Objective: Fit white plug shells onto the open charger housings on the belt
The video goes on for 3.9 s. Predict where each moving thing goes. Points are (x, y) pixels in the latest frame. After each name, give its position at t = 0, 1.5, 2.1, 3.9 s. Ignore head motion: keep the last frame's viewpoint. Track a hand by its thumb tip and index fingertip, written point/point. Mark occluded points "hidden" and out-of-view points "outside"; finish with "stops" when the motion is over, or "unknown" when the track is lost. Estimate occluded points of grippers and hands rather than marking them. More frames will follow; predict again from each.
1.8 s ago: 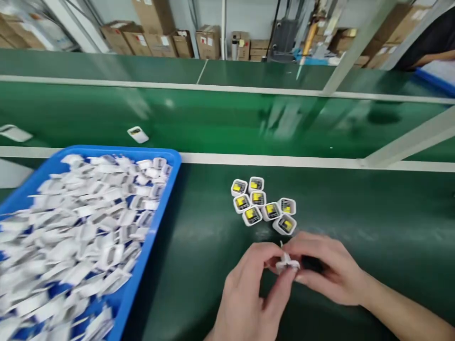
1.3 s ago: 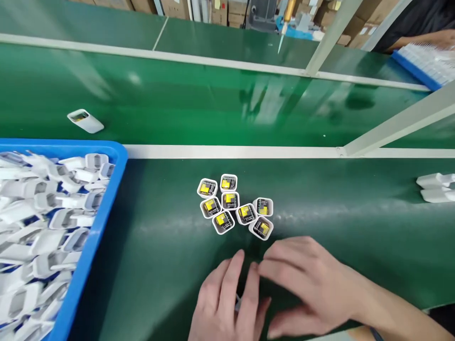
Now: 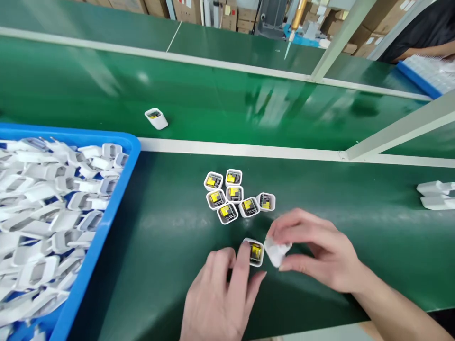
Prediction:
white plug shell: (276, 251) (257, 262) (251, 303) hidden
open white charger housing: (254, 252) (263, 256) (253, 279) (251, 278)
left hand: (250, 266)/(248, 242) (252, 259)/(252, 259) (231, 285)/(235, 283) (225, 283)/(231, 293)
right hand: (281, 265)/(275, 247) (259, 267)/(259, 266) (246, 334)/(245, 288) unknown

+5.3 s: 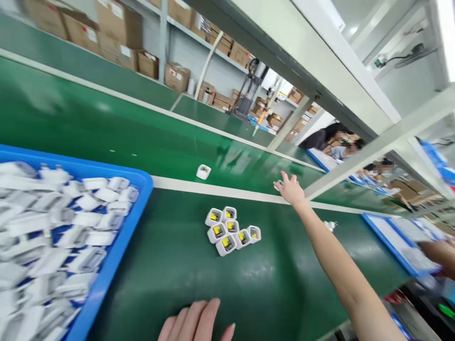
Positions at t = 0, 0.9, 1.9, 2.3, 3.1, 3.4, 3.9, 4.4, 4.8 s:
white plug shell: hidden hidden (262, 302) (282, 222) (264, 304) (260, 309) (259, 313) (257, 312) (252, 311)
open white charger housing: (203, 171) (203, 171) (203, 171) (146, 299) (255, 319) (257, 319) (265, 326) (266, 338) (249, 318)
open white charger housing: hidden (174, 251) (203, 255) stops
right hand: (279, 184)/(283, 179) (173, 257)/(169, 246) (262, 316)/(247, 286) (279, 225)/(276, 218) (265, 311)/(261, 299) (261, 313)/(259, 302) (260, 319)/(257, 306) (262, 311)/(252, 303) (265, 306)/(255, 320)

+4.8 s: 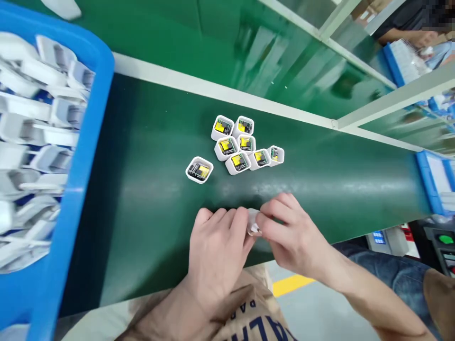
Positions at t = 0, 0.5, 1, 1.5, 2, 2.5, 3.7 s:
white plug shell: (255, 227) (256, 226) (273, 223) (256, 223) (257, 224) (256, 227) (266, 215)
open white charger housing: (251, 220) (250, 226) (253, 222) (245, 214) (243, 212) (240, 210) (251, 222)
left hand: (249, 222)/(245, 235) (251, 227)/(251, 219) (249, 224)/(253, 216) (242, 224)/(250, 216) (239, 224)/(251, 215) (241, 220)/(249, 215) (250, 225)/(249, 217)
right hand: (269, 225)/(258, 234) (259, 232)/(259, 234) (272, 241)/(268, 218) (256, 234)/(259, 229) (256, 234)/(255, 228) (248, 231)/(260, 230) (262, 227)/(267, 221)

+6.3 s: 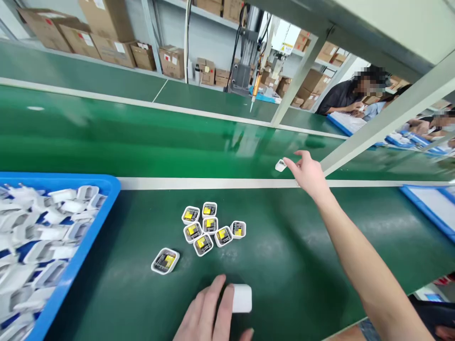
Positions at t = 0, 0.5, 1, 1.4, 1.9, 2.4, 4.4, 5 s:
white plug shell: hidden hidden (281, 265) (252, 283) (256, 292) (267, 295) (261, 306) (262, 313)
open white charger housing: (281, 166) (265, 227) (237, 273) (248, 275) (252, 286) (258, 285) (257, 293) (260, 301)
right hand: (284, 162)/(294, 157) (259, 228)/(264, 223) (284, 262)/(283, 252) (252, 292)/(248, 283) (261, 307)/(253, 292) (270, 311)/(265, 293) (276, 322)/(256, 312) (274, 322)/(261, 320)

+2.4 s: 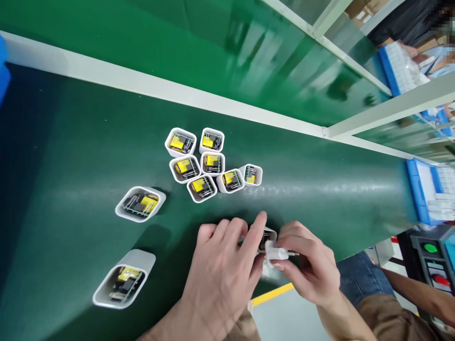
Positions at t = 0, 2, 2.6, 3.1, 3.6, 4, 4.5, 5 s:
white plug shell: (277, 252) (264, 260) (268, 266) (270, 258) (268, 258) (267, 258) (295, 237) (284, 171)
open white charger housing: (267, 240) (262, 246) (263, 251) (262, 254) (261, 248) (262, 248) (261, 249) (254, 250)
open white charger housing: (252, 174) (252, 174) (252, 174) (252, 174) (252, 174) (252, 174) (252, 174) (263, 178)
left hand: (254, 246)/(264, 219) (254, 249)/(261, 245) (251, 252)/(257, 249) (251, 252)/(259, 248) (255, 251)/(261, 249) (256, 249)/(261, 249) (261, 257)/(258, 240) (264, 181)/(255, 172)
right hand: (277, 265)/(277, 252) (279, 273)/(261, 265) (280, 276)/(268, 275) (280, 270)/(270, 263) (281, 270)/(265, 268) (279, 266)/(266, 265) (303, 240)/(300, 231) (289, 170)/(289, 168)

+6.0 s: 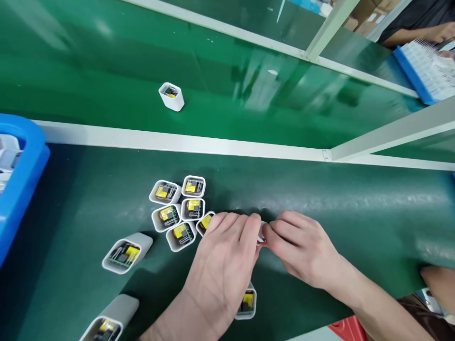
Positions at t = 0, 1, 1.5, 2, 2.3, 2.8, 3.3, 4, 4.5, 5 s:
white plug shell: (262, 233) (347, 211) (400, 197) (400, 197) (400, 197) (400, 197) (400, 197) (400, 197) hidden hidden
open white charger housing: (259, 230) (343, 208) (386, 197) (386, 197) (386, 197) (386, 197) (386, 197) (386, 197) hidden hidden
open white charger housing: (171, 96) (171, 96) (171, 96) (239, 230) (241, 270) (241, 270) (246, 250) (245, 252) hidden hidden
white plug shell: hidden hidden outside (70, 300) (210, 321) (267, 257) (254, 248) (249, 257) hidden hidden
left hand: (246, 236)/(261, 230) outside outside unknown

